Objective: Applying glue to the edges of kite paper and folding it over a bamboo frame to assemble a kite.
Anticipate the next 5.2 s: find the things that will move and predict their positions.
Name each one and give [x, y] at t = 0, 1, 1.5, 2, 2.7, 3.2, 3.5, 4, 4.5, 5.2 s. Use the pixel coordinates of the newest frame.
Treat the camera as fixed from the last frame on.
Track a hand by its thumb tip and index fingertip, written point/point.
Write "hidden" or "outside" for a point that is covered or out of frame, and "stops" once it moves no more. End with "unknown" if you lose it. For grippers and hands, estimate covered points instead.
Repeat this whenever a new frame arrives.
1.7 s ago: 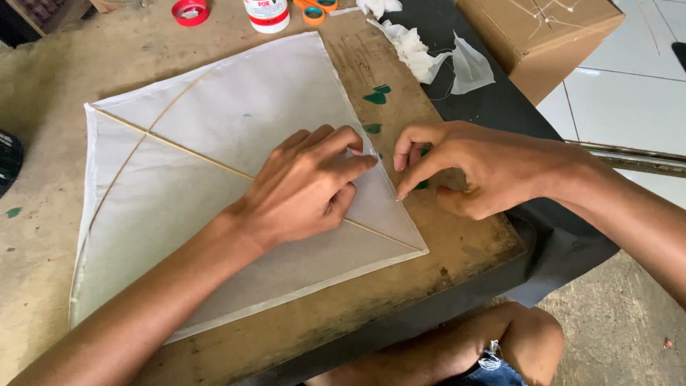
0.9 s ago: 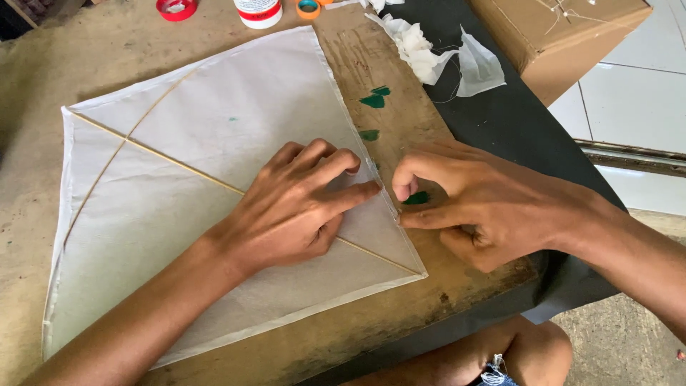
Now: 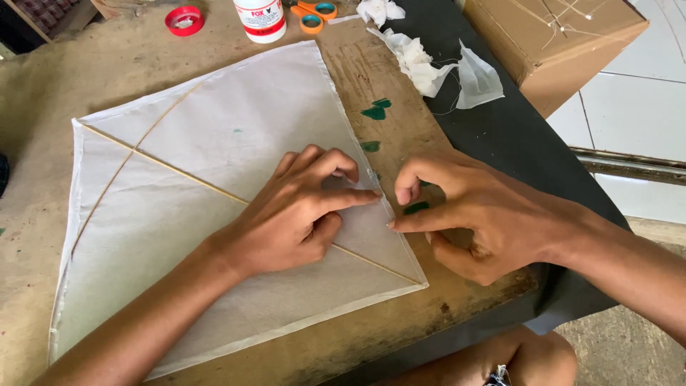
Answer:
white paper kite with bamboo frame: [230, 199] [229, 200] [227, 201] [228, 200] [232, 202] [248, 203] stops
left hand: [330, 210]/[380, 201] [327, 206]/[361, 158] [333, 204]/[360, 165] [334, 206]/[363, 161] [327, 188]/[355, 150] [262, 73]/[266, 37] [261, 60]/[263, 37] [262, 59]/[257, 39] [259, 60]/[251, 40] [249, 54]/[242, 36]
right hand: [432, 227]/[389, 235] [415, 198]/[366, 165] [425, 203]/[374, 198] [442, 242]/[412, 252] [439, 187]/[401, 189] [372, 86]/[344, 51] [303, 19]/outside [249, 3]/outside [246, 12]/outside outside

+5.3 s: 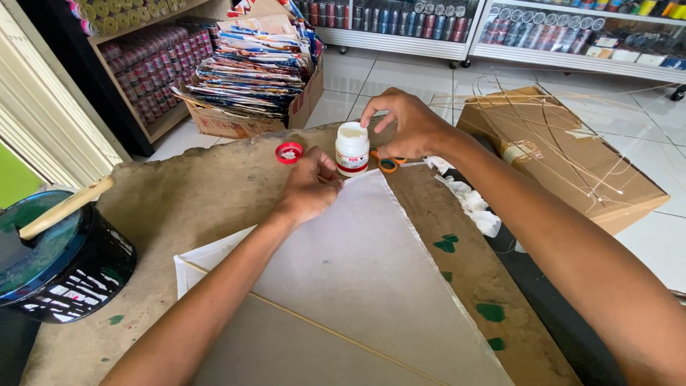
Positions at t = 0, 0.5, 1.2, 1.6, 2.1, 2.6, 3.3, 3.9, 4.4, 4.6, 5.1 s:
white paper kite with bamboo frame: [317, 313] [314, 308] [299, 309] [300, 307] [300, 307] [301, 308] [299, 301] [293, 299] stops
left hand: [338, 183]/[334, 170] [329, 182]/[331, 171] [313, 185]/[312, 175] [400, 257]/[407, 245] [392, 241]/[410, 233] [393, 239]/[405, 233] [380, 231]/[385, 213] [422, 267]/[423, 248] [422, 269]/[420, 253] stops
right hand: [383, 155]/[366, 129] [390, 149]/[366, 133] [408, 175]/[395, 152] [449, 250]/[434, 241] [464, 242]/[439, 231] [463, 242]/[438, 223] [456, 236]/[433, 215] [469, 244]/[441, 251] [469, 246]/[438, 253] [467, 248]/[437, 255] [478, 255]/[449, 259]

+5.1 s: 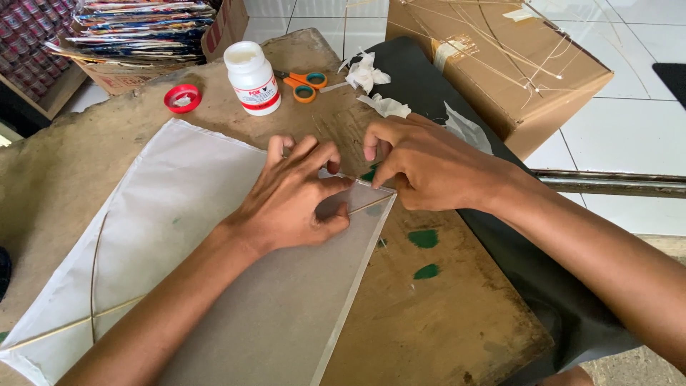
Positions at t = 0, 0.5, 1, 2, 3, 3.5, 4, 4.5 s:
white paper kite with bamboo frame: [212, 266] [213, 267] [212, 268] [210, 268] [209, 267] [204, 271] [209, 271] [226, 270]
left hand: [344, 204]/[342, 192] [345, 204]/[346, 191] [342, 204]/[345, 191] [344, 206]/[345, 190] [343, 208]/[344, 188] [335, 202]/[338, 174] [333, 209]/[341, 172] [203, 135]/[180, 105]
right hand: [405, 179]/[375, 190] [407, 178]/[369, 187] [422, 179]/[394, 195] [422, 176]/[398, 192] [413, 168]/[390, 179] [367, 197]/[364, 161] [370, 207]/[358, 157] [380, 213]/[362, 155]

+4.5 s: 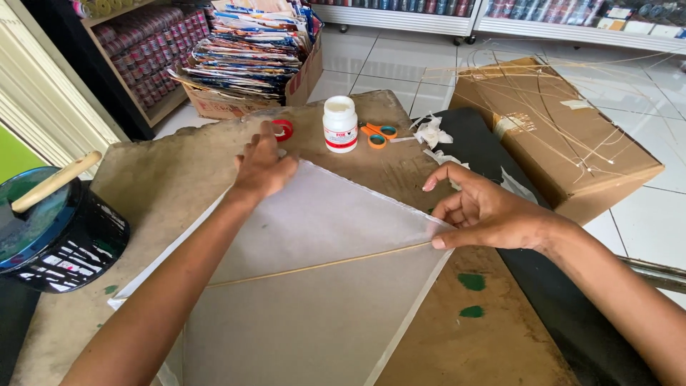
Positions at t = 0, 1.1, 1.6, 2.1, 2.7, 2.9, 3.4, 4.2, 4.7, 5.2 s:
white paper kite with bamboo frame: [292, 272] [277, 281] [252, 306] [245, 311] [246, 302] stops
left hand: [293, 159]/[280, 134] [208, 163]/[208, 155] [191, 200]/[156, 181] [295, 198]/[302, 172] [328, 204]/[335, 197] [330, 209]/[334, 199] [330, 209]/[339, 191] [332, 211]/[344, 191] [338, 204]/[347, 189] [339, 205]/[343, 199]
right hand: [436, 247]/[426, 196] [411, 223]/[398, 181] [367, 204]/[340, 161] [354, 209]/[328, 163] [376, 202]/[352, 170] [374, 203]/[349, 170] [370, 208]/[347, 173] [371, 208]/[346, 171] [371, 204]/[351, 170] [371, 204]/[353, 171]

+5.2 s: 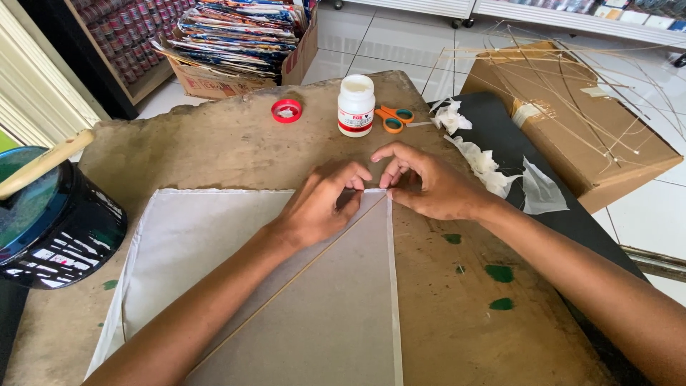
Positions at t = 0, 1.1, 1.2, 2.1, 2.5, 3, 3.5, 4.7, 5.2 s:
right hand: [393, 195]/[373, 159] [387, 197]/[370, 163] [388, 198]/[369, 163] [388, 199]/[370, 164] [388, 198]/[371, 163] [389, 199]/[370, 164] [388, 198]/[371, 163] [395, 199]/[371, 160] [418, 204]/[371, 157]

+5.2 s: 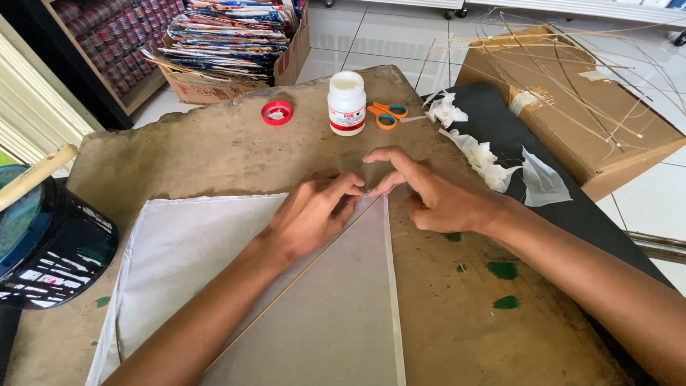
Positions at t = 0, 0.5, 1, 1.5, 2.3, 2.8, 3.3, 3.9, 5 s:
white paper kite with bamboo frame: [257, 306] [257, 304] [252, 312] [259, 310] [284, 296] stops
left hand: [355, 194]/[358, 195] [352, 199]/[363, 182] [327, 208]/[339, 168] [312, 210]/[324, 182] [324, 193]/[329, 171] [325, 191]/[327, 182] [325, 192]/[326, 185] [320, 198]/[325, 186] [327, 194]/[349, 179]
right hand: [415, 203]/[364, 157] [416, 205]/[368, 160] [382, 203]/[366, 156] [352, 213]/[337, 169] [362, 196]/[347, 157] [361, 195]/[344, 162] [358, 195]/[342, 168] [377, 193]/[341, 167] [380, 196]/[357, 165]

